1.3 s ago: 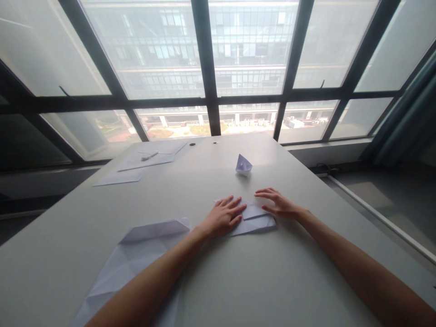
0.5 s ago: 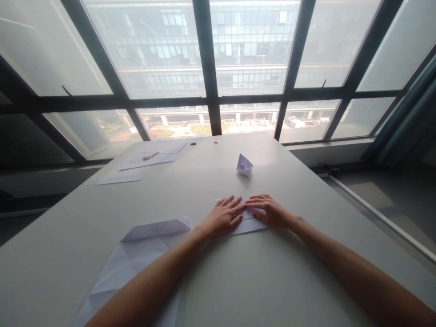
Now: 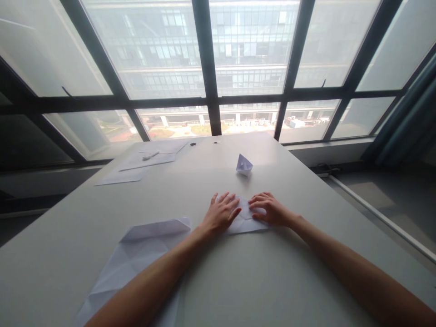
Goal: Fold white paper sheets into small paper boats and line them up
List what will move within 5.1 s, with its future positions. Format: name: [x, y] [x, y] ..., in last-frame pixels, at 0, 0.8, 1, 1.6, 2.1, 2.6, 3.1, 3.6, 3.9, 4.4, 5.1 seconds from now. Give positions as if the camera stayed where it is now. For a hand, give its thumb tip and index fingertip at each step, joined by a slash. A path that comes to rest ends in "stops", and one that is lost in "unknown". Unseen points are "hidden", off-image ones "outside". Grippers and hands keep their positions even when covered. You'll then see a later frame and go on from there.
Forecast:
left hand: [239, 209]/[241, 201] [240, 211]/[246, 198] [242, 215]/[245, 219] [245, 222]/[250, 213] [239, 211]/[245, 206] [242, 218]/[249, 204] stops
right hand: [253, 216]/[249, 212] [256, 208]/[251, 206] [257, 207]/[251, 207] [256, 207]/[249, 208] [257, 211]/[245, 214] [257, 211]/[248, 214] [258, 212]/[246, 215] [257, 215]/[247, 217] [254, 220]/[247, 217] [253, 217]/[247, 218] [254, 216]/[246, 215]

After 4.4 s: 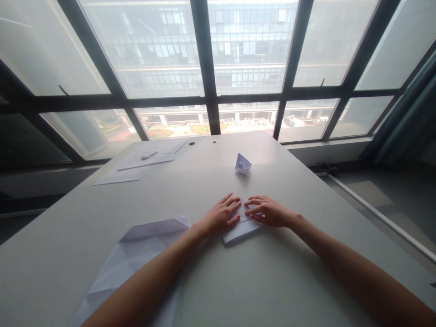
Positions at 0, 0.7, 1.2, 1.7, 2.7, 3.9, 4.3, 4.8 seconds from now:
partly folded white paper: [243, 223] [244, 223] [244, 223] [244, 223] [244, 222] [246, 212] stops
right hand: [252, 216]/[245, 217] [252, 215]/[245, 214] [258, 211]/[244, 216] [260, 210]/[244, 216] [253, 214]/[244, 216] [253, 209]/[246, 210] [256, 207]/[247, 207] [254, 209]/[252, 208]

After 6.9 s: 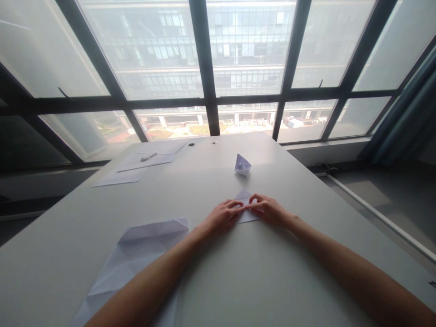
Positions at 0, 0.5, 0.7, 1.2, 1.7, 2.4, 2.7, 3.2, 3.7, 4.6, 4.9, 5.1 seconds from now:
left hand: [238, 214]/[250, 207] [238, 215]/[244, 212] [238, 212]/[243, 210] [238, 214]/[244, 212] [240, 218]/[244, 211] [241, 219]/[244, 208] [240, 218]/[243, 206] [236, 207]/[241, 207] [237, 210]/[239, 213] [232, 209]/[239, 197] stops
right hand: [253, 209]/[244, 210] [255, 207]/[251, 208] [257, 204]/[253, 207] [257, 204]/[253, 206] [255, 210]/[250, 206] [257, 217]/[248, 205] [256, 216]/[249, 205] [255, 204]/[251, 205] [253, 208]/[251, 211] [254, 204]/[251, 196] [253, 206]/[254, 197] [254, 207]/[255, 199]

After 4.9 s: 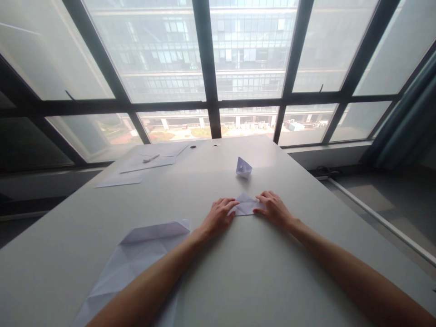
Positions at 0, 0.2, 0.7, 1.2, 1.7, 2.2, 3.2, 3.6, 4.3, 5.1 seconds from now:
left hand: [234, 212]/[241, 203] [233, 212]/[241, 201] [233, 213]/[242, 201] [231, 212]/[240, 197] [231, 207]/[230, 197] [232, 206]/[229, 208] [226, 201]/[228, 200] [232, 205]/[231, 204] [231, 206]/[233, 199] [230, 209]/[238, 207]
right hand: [254, 209]/[255, 200] [255, 210]/[256, 202] [254, 210]/[258, 204] [254, 209]/[259, 204] [257, 204]/[262, 200] [257, 202]/[263, 199] [257, 202]/[262, 199] stops

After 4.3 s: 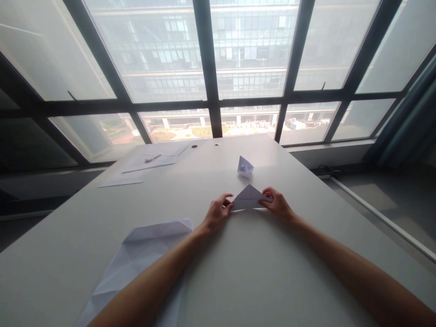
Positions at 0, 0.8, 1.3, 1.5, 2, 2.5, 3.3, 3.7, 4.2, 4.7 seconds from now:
partly folded white paper: [249, 199] [247, 202] [246, 205] stops
left hand: [232, 205]/[235, 198] [232, 208]/[240, 206] [236, 209]/[241, 211] [234, 209]/[240, 210] [236, 210]/[245, 210] stops
right hand: [260, 201]/[262, 196] [262, 201]/[260, 198] [264, 195]/[262, 195] [264, 194]/[264, 202] [262, 205]/[261, 204] [260, 205]/[260, 206] [262, 203]/[257, 198] [260, 207]/[255, 197] [259, 208]/[252, 193] [260, 205]/[256, 197]

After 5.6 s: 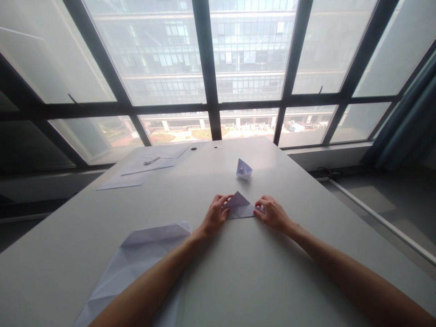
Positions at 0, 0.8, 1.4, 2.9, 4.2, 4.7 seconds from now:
partly folded white paper: [239, 207] [244, 208] [245, 200] [247, 198] [249, 206] [249, 204]
left hand: [229, 209]/[234, 197] [232, 211]/[237, 211] [229, 202]/[229, 199] [229, 207]/[229, 215] [237, 215]/[241, 217] [236, 215]/[239, 217]
right hand: [255, 211]/[255, 208] [261, 205]/[257, 201] [264, 197]/[263, 196] [266, 195]/[267, 193] [264, 202]/[264, 201] [266, 200]/[264, 195]

